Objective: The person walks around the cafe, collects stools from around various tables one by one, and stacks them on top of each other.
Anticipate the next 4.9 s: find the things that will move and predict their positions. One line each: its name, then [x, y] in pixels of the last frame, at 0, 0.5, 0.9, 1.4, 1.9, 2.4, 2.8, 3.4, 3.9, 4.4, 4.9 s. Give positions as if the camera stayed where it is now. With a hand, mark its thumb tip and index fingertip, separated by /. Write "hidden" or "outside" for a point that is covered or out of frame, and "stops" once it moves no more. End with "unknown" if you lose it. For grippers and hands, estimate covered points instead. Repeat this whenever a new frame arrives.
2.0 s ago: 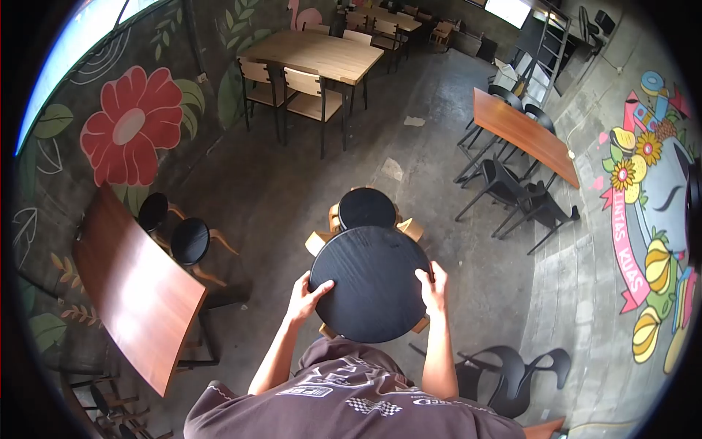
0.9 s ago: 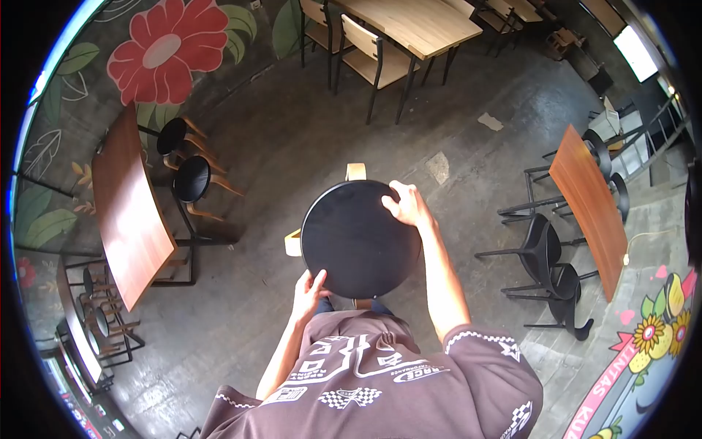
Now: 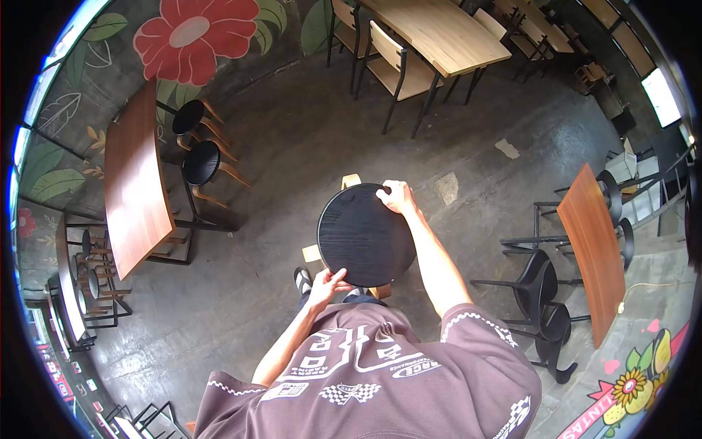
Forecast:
left hand: [343, 269]/[345, 270] [343, 261]/[345, 262] [329, 248]/[329, 252] [330, 251]/[325, 253] [333, 249]/[328, 252] [274, 263]/[278, 260] [157, 334]/[158, 328] [126, 411]/[125, 407] unknown
right hand: [378, 191]/[384, 185] [377, 188]/[384, 183] [391, 197]/[400, 196] [375, 213]/[384, 206] [371, 216]/[381, 207] [315, 252]/[313, 251] [184, 299]/[183, 300] [119, 371]/[121, 374] [85, 350]/[87, 352] [72, 346]/[73, 347] [71, 353]/[72, 354]

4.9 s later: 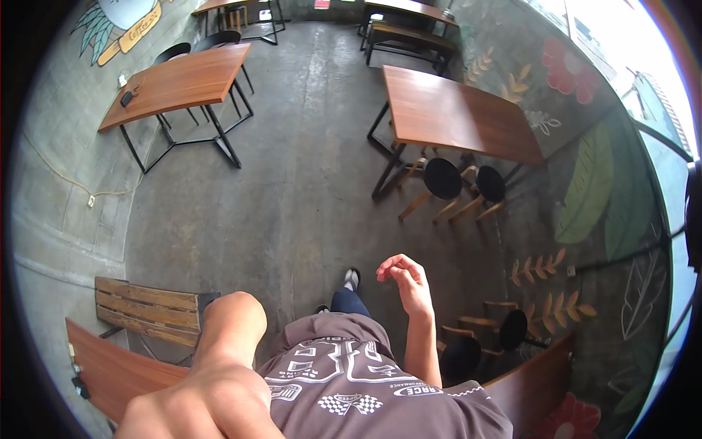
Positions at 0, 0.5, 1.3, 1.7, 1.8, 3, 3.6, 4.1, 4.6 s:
right hand: [392, 269]/[385, 268] [330, 81]/[326, 83] [329, 9]/[326, 10] [344, 10]/[341, 10] [347, 7]/[344, 7] [416, 0]/[415, 0] [436, 16]/[435, 16] [416, 85]/[411, 89] [418, 97]/[416, 100]

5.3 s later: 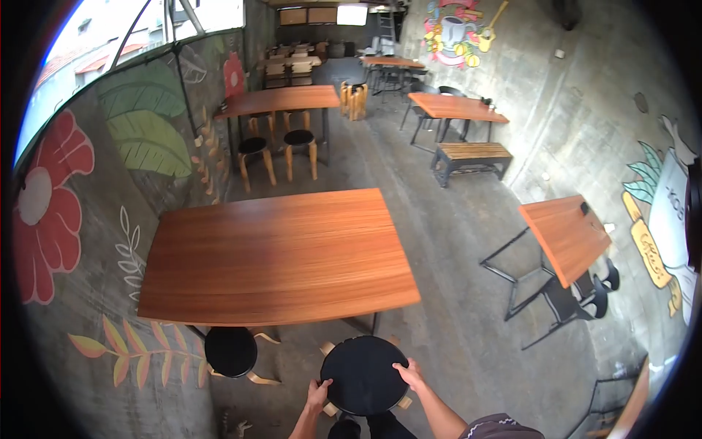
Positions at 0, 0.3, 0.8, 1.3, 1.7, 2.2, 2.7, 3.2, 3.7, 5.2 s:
round black stool with wooden legs: [364, 374] [429, 395] [554, 390] [572, 327] [555, 247] [507, 175] [464, 118] [435, 95] [420, 84] [373, 58]
left hand: [331, 380]/[325, 382] [393, 396]/[385, 396] [538, 368]/[534, 371] [555, 292]/[552, 306] [525, 211]/[527, 226] [478, 151]/[487, 159] [440, 103]/[447, 111] [415, 81]/[420, 87] [403, 74]/[407, 78] [363, 54]/[363, 58]
right hand: [395, 365]/[405, 360] [469, 390]/[478, 384] [584, 399]/[580, 397] [604, 332]/[597, 323] [589, 250]/[581, 240] [535, 171]/[527, 168] [485, 114]/[479, 113] [455, 92]/[450, 92] [437, 81]/[433, 81] [381, 54]/[380, 55]

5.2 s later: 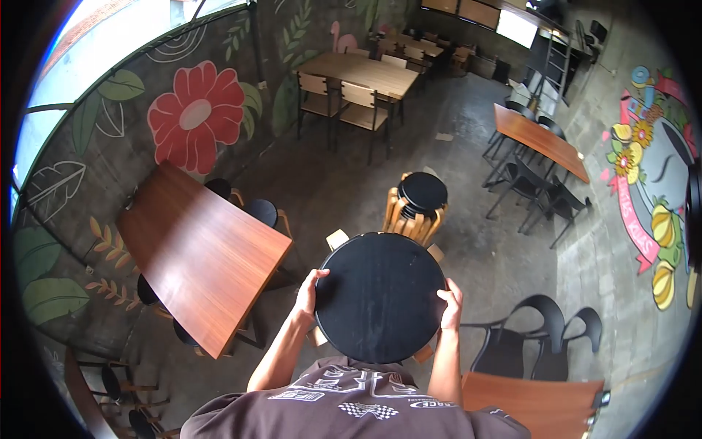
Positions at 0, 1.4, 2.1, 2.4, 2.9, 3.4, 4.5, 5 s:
round black stool with wooden legs: [380, 297] [334, 137] [336, 158] [337, 156] [336, 157] [336, 157] hidden hidden
left hand: [324, 271]/[334, 275] [314, 130]/[311, 137] [321, 149]/[318, 156] [320, 152]/[317, 156] [347, 113]/[347, 112] [389, 118]/[390, 119] [434, 430]/[431, 432] outside
right hand: [440, 292]/[436, 283] [350, 127]/[352, 127] [350, 149]/[354, 151] [351, 148]/[356, 148] [367, 116]/[366, 118] [409, 132]/[407, 133] [369, 431]/[371, 433] outside

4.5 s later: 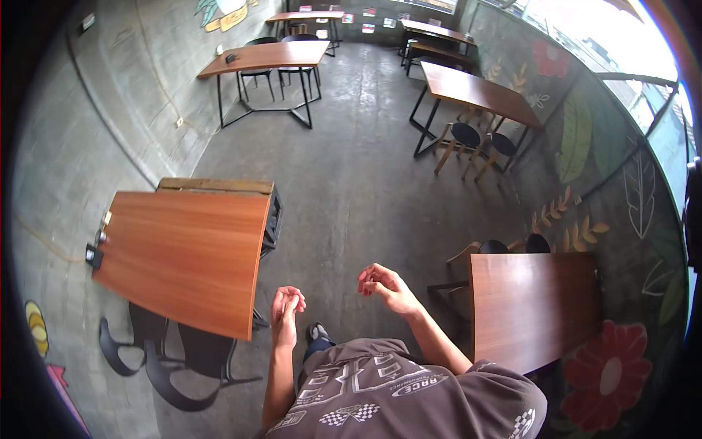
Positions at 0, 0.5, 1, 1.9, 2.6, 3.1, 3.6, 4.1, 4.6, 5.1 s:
left hand: [296, 295]/[298, 292] [318, 154]/[320, 155] [332, 81]/[334, 82] [354, 32]/[356, 33] [368, 18]/[369, 19] [390, 10]/[390, 11] [409, 13]/[409, 14] [430, 16]/[430, 17] [457, 23]/[457, 23] [474, 37]/[473, 37]
right hand: [367, 284]/[362, 281] [372, 182]/[372, 177] [371, 85]/[369, 86] [373, 40]/[372, 41] [388, 20]/[387, 20] [404, 17]/[403, 17] [418, 20]/[417, 20] [439, 22]/[438, 23] [459, 27]/[459, 28] [470, 41]/[470, 41]

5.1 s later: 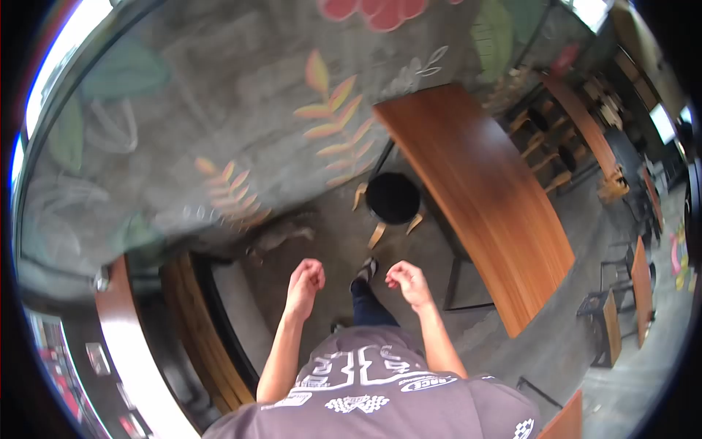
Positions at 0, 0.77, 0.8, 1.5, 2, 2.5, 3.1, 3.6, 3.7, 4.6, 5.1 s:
round black stool with wooden legs: [393, 198] [394, 197] [394, 197] [401, 225] [432, 343] outside outside [590, 396] [601, 388] [647, 300] [653, 259]
left hand: [314, 268]/[318, 269] [380, 177]/[373, 166] [381, 177]/[374, 166] [391, 199]/[381, 195] [439, 308]/[426, 297] [501, 420]/[489, 418] [569, 404]/[561, 416] [604, 369]/[599, 375] [612, 364]/[607, 368] [650, 282]/[646, 284] [653, 243]/[651, 245]
right hand: [392, 273]/[390, 275] [402, 212]/[404, 219] [405, 210]/[405, 217] [417, 248]/[416, 256] [435, 380]/[430, 387] outside outside [588, 420]/[587, 418] [602, 410]/[600, 408] [653, 312]/[650, 314] [660, 268]/[657, 271]

